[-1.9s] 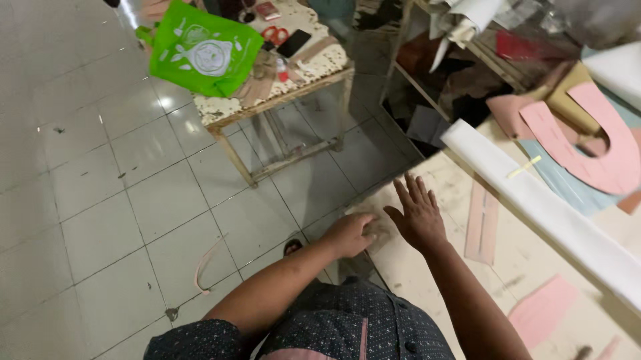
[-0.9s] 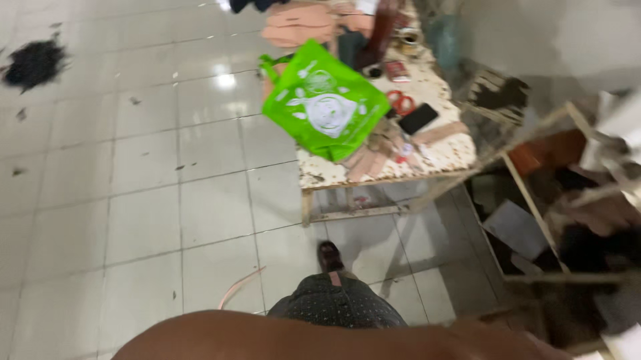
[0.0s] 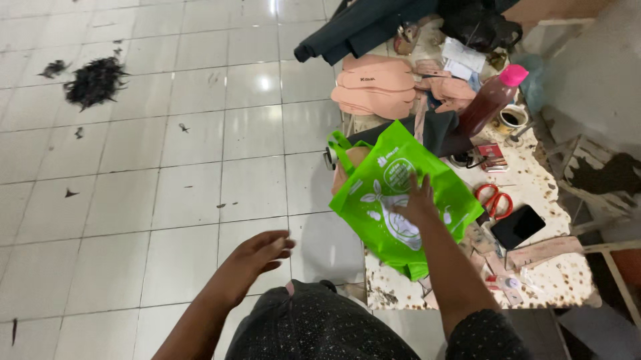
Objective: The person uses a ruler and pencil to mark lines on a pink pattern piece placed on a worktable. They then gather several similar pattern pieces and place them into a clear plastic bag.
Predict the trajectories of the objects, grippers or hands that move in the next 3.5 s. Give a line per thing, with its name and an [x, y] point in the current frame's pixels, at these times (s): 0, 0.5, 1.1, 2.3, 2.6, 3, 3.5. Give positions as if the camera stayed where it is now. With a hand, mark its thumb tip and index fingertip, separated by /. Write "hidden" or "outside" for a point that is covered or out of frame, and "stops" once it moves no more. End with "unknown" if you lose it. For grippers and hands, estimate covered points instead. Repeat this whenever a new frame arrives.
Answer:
left hand: [280, 240]/[287, 234] [288, 177]/[294, 186] [260, 68]/[270, 82] outside outside outside outside
right hand: [383, 205]/[411, 161] [389, 220]/[409, 174] [402, 123]/[435, 106] outside outside outside outside

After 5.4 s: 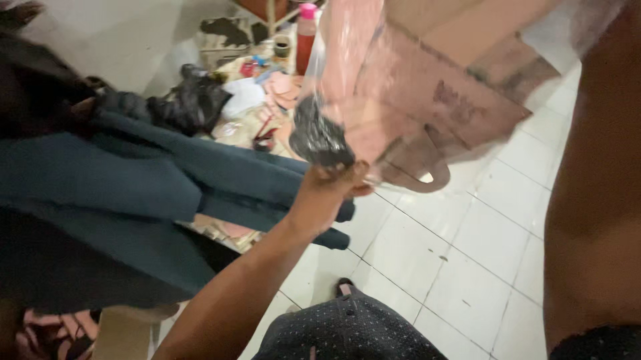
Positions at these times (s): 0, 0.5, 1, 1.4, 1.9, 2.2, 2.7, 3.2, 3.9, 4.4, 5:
clear plastic bag of pattern pieces: [421, 90] [560, 69] outside outside outside outside outside outside outside outside outside
left hand: [360, 164]/[363, 166] [490, 115]/[479, 122] [535, 94]/[550, 98] [541, 22]/[534, 9] [536, 12]/outside outside outside outside outside outside outside

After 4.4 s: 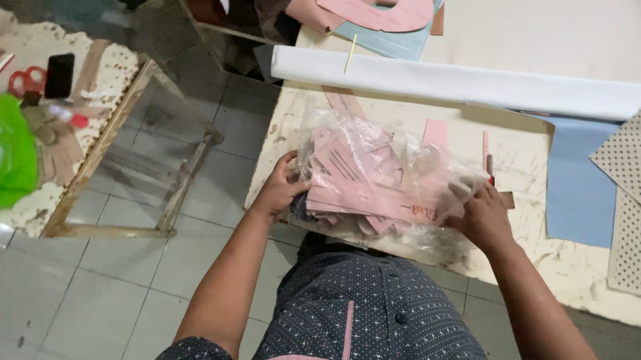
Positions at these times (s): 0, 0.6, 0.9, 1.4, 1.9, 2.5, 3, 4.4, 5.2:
clear plastic bag of pattern pieces: [381, 180] [383, 165] [385, 167] [387, 168] [386, 169] [385, 181] [404, 170] [385, 170] [380, 180]
stack of long pink pattern strips: [376, 203] [469, 182] [464, 169] [555, 195] stops
long brown pattern strip: [501, 200] [535, 231] [554, 248] stops
left hand: [312, 180]/[299, 150] [303, 158]/[304, 155] [310, 170]/[309, 155] [320, 182]/[314, 161] [333, 194]/[333, 174] [336, 187]/[347, 188] [334, 177]/[338, 171] [324, 175]/[327, 157] [272, 174]/[268, 145]
right hand: [440, 220]/[448, 181] [504, 209]/[508, 207] [495, 202]/[501, 185] [426, 203]/[416, 210] [434, 211]/[435, 215] [449, 202]/[439, 196] [444, 170]/[438, 164] [485, 162]/[454, 161] [445, 207]/[439, 187]

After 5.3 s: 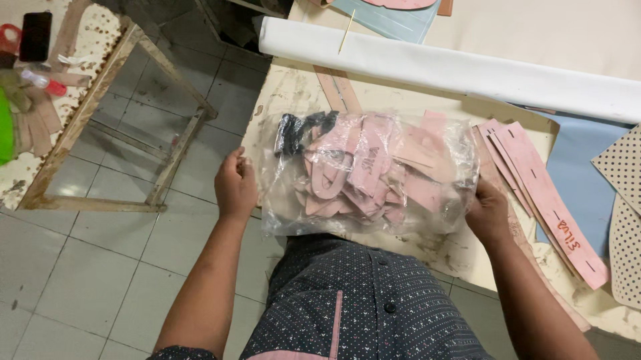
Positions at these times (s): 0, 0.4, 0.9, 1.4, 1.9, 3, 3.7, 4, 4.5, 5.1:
clear plastic bag of pattern pieces: [366, 170] [365, 181] [360, 183] [371, 186] [362, 185] [341, 176] [342, 176] [339, 177] stops
long brown pattern strip: [519, 235] [519, 235] [519, 235] [519, 235] [519, 235] [519, 235] [511, 197] [532, 255] [502, 226] [416, 218]
left hand: [250, 154]/[245, 138] [286, 162]/[285, 151] [299, 168]/[299, 155] [276, 157]/[285, 148] [291, 163]/[305, 161] [411, 215]/[402, 171] [361, 163]/[364, 158] [372, 168]/[376, 163] [390, 170]/[391, 164] [387, 185]/[387, 177]
right hand: [448, 186]/[447, 175] [415, 168]/[411, 166] [386, 183]/[399, 159] [452, 216]/[467, 187] [406, 204]/[417, 179] [419, 174]/[433, 157] [496, 206]/[501, 203] [485, 235]/[485, 226] [446, 198]/[448, 195] [454, 179]/[458, 168]

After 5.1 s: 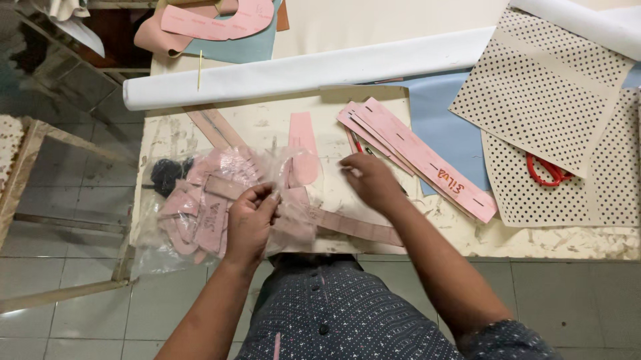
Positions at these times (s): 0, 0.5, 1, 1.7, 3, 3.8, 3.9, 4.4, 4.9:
clear plastic bag of pattern pieces: [228, 205] [227, 204] [222, 207] [229, 213] outside outside outside outside outside
stack of long pink pattern strips: [421, 158] [397, 144] [400, 168] [356, 240] outside hidden hidden hidden hidden
left hand: [277, 195]/[279, 187] [294, 203]/[283, 192] [276, 188]/[280, 187] [271, 218]/[277, 209] outside outside outside outside outside
right hand: [335, 169]/[337, 159] [395, 170]/[419, 142] [413, 178]/[415, 167] [302, 210]/[305, 206] [3, 317]/outside outside outside outside outside

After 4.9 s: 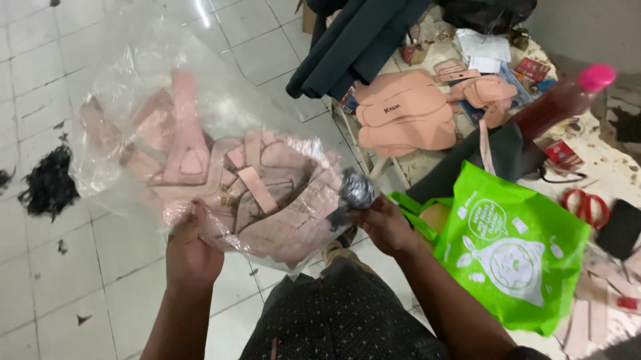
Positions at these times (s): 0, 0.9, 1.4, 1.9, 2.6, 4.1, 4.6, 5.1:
clear plastic bag of pattern pieces: [220, 165] outside outside outside outside stops
black plastic bag: [486, 12] [486, 12] [486, 12] [486, 12] [486, 12] outside outside outside
left hand: [206, 210]/[213, 201] outside outside outside outside outside [414, 57]/[431, 52] [387, 101]/[420, 95]
right hand: [360, 211]/[353, 191] [406, 118]/[401, 115] [429, 179]/[425, 181] [398, 198]/[398, 202] [401, 92]/[455, 72] [395, 120]/[442, 108] [403, 106]/[450, 93] [425, 113]/[446, 142]

